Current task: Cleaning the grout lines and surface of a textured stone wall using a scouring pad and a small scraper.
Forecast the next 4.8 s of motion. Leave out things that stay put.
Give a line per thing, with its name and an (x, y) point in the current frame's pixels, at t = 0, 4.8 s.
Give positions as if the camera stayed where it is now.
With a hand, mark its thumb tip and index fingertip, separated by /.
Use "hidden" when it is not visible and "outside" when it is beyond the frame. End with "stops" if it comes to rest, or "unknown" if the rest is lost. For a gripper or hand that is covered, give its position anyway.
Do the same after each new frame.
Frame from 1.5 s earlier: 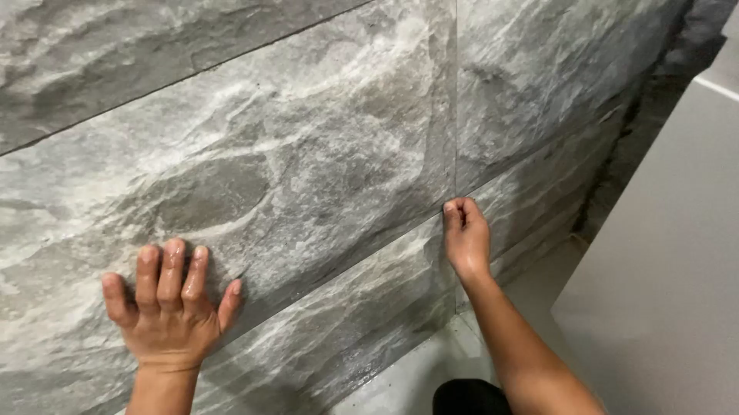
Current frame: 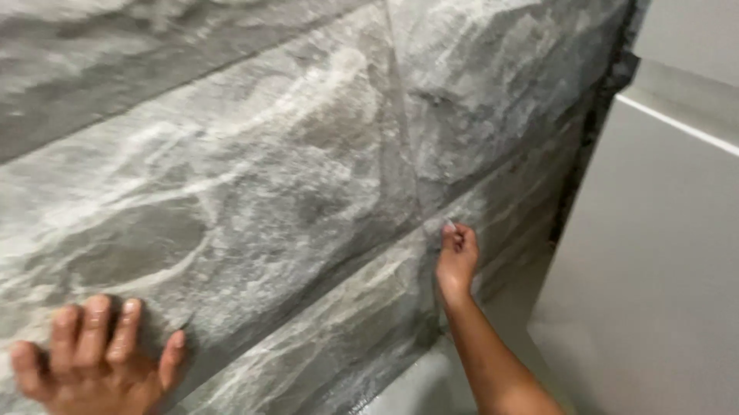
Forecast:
small metal scraper blade: (450, 227) (399, 246)
left hand: (170, 338)/(125, 303) (151, 335)/(102, 302)
right hand: (448, 227)/(450, 228) (405, 237)/(403, 242)

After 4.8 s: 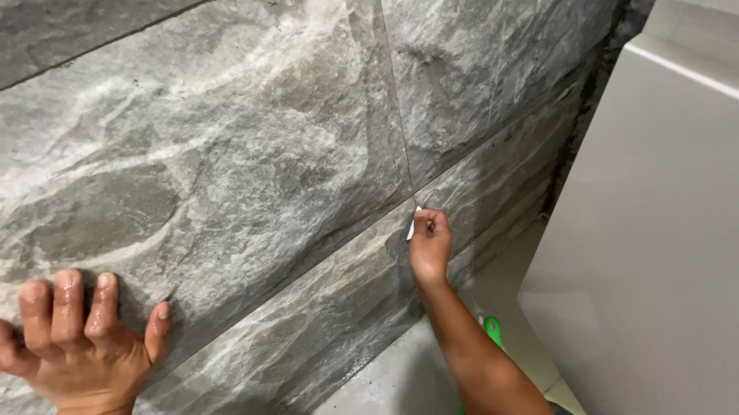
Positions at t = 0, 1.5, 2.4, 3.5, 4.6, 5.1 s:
small metal scraper blade: (413, 224) (424, 246) (426, 243) (427, 232) (422, 247) (418, 241)
left hand: (159, 314)/(106, 282) (155, 315)/(103, 280) (157, 317)/(103, 284) (158, 319)/(104, 285) (157, 323)/(106, 292) (153, 328)/(104, 298)
right hand: (419, 214)/(417, 220) (429, 235)/(427, 237) (433, 232)/(429, 236) (431, 232)/(428, 235) (436, 234)/(433, 237) (429, 231)/(426, 234)

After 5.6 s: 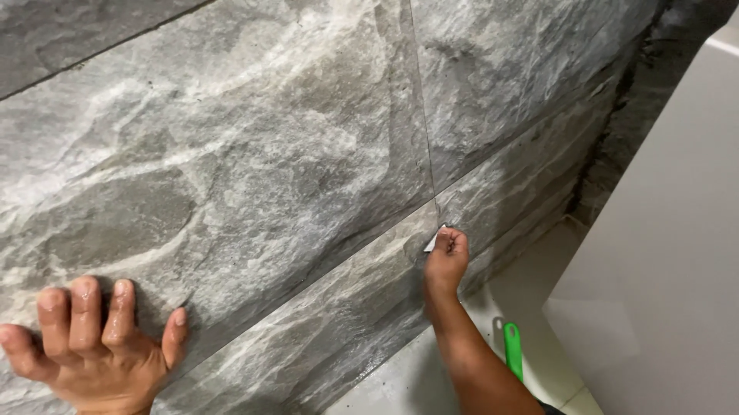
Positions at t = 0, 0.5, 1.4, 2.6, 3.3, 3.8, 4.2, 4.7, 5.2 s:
small metal scraper blade: (434, 240) (439, 239) (352, 307) (195, 174) hidden hidden hidden hidden hidden
left hand: (174, 319)/(121, 282) (174, 315)/(127, 275) (194, 299)/(142, 271) outside (77, 411)/(67, 414) (75, 406)/(44, 412) (60, 410)/(33, 412) (96, 412)/(56, 402) outside/(40, 403)
right hand: (443, 230)/(440, 233) (446, 230)/(443, 232) (362, 294)/(363, 303) (229, 205)/(216, 169) unknown

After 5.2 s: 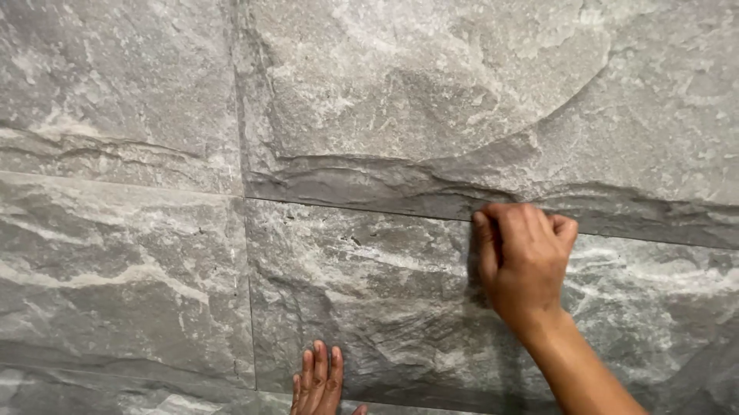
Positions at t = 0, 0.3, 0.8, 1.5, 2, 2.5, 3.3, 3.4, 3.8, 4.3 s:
small metal scraper blade: (476, 211) (466, 213) (465, 206) (463, 206) (467, 208) (470, 210) (486, 216) (490, 218) (432, 375) outside
left hand: (361, 403)/(338, 353) (359, 398)/(344, 356) (340, 383)/(340, 359) (364, 401)/(346, 356) (353, 391)/(342, 358) (334, 381)/(335, 358) (336, 380)/(334, 358) (335, 379)/(332, 358) (311, 373)/(313, 357) outside
right hand: (476, 216)/(483, 215) (469, 215)/(479, 215) (464, 211)/(477, 211) (468, 212)/(479, 212) (467, 214)/(479, 216) (472, 214)/(483, 214) (484, 218)/(497, 223) (486, 220)/(500, 224) (451, 302)/(459, 303) outside

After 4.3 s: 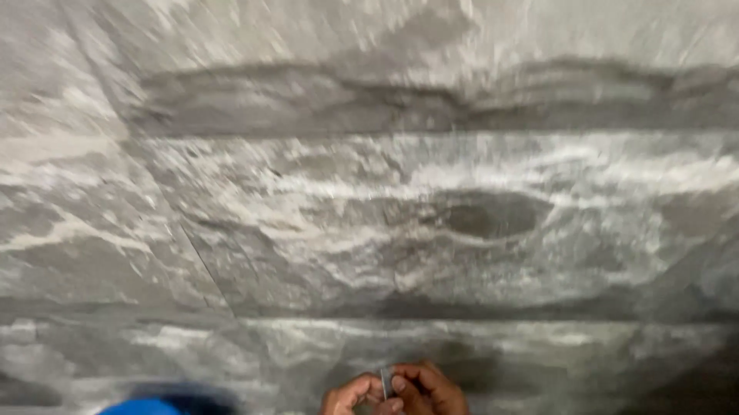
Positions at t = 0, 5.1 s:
left hand: (395, 410)/(390, 409) (254, 275)/(249, 260)
right hand: (401, 376)/(401, 375) (401, 175)/(445, 120)

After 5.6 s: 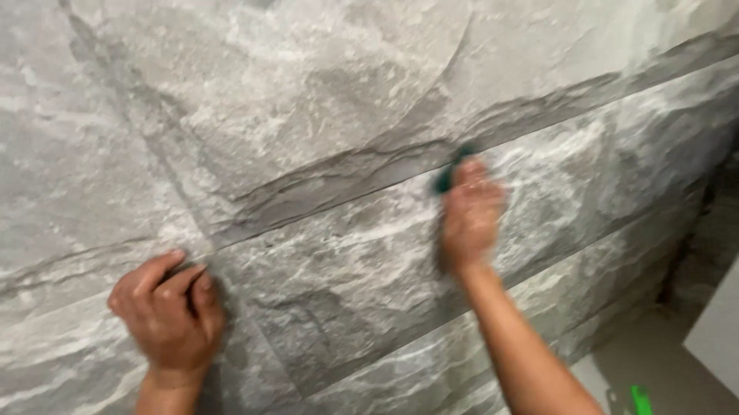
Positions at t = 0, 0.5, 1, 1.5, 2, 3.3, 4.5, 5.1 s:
small metal scraper blade: hidden hidden (98, 302) (210, 253) (199, 266) (328, 301) (369, 238) (360, 242)
dark green scouring pad: (457, 171) (426, 214) (448, 206) (413, 233) (413, 279) (343, 237) (323, 272) (322, 277)
left hand: (209, 272)/(197, 272) (221, 266)/(207, 268) (219, 265)/(210, 267) (220, 262)/(209, 265) (208, 284)/(194, 288) (322, 310)/(321, 304) (329, 299)/(337, 276) (325, 301)/(335, 278)
right hand: (450, 196)/(456, 172) (406, 237)/(418, 205) (430, 218)/(432, 212) (416, 241)/(416, 222) (405, 320)/(428, 265) (342, 269)/(352, 225) (379, 248)/(385, 242) (378, 249)/(370, 236)

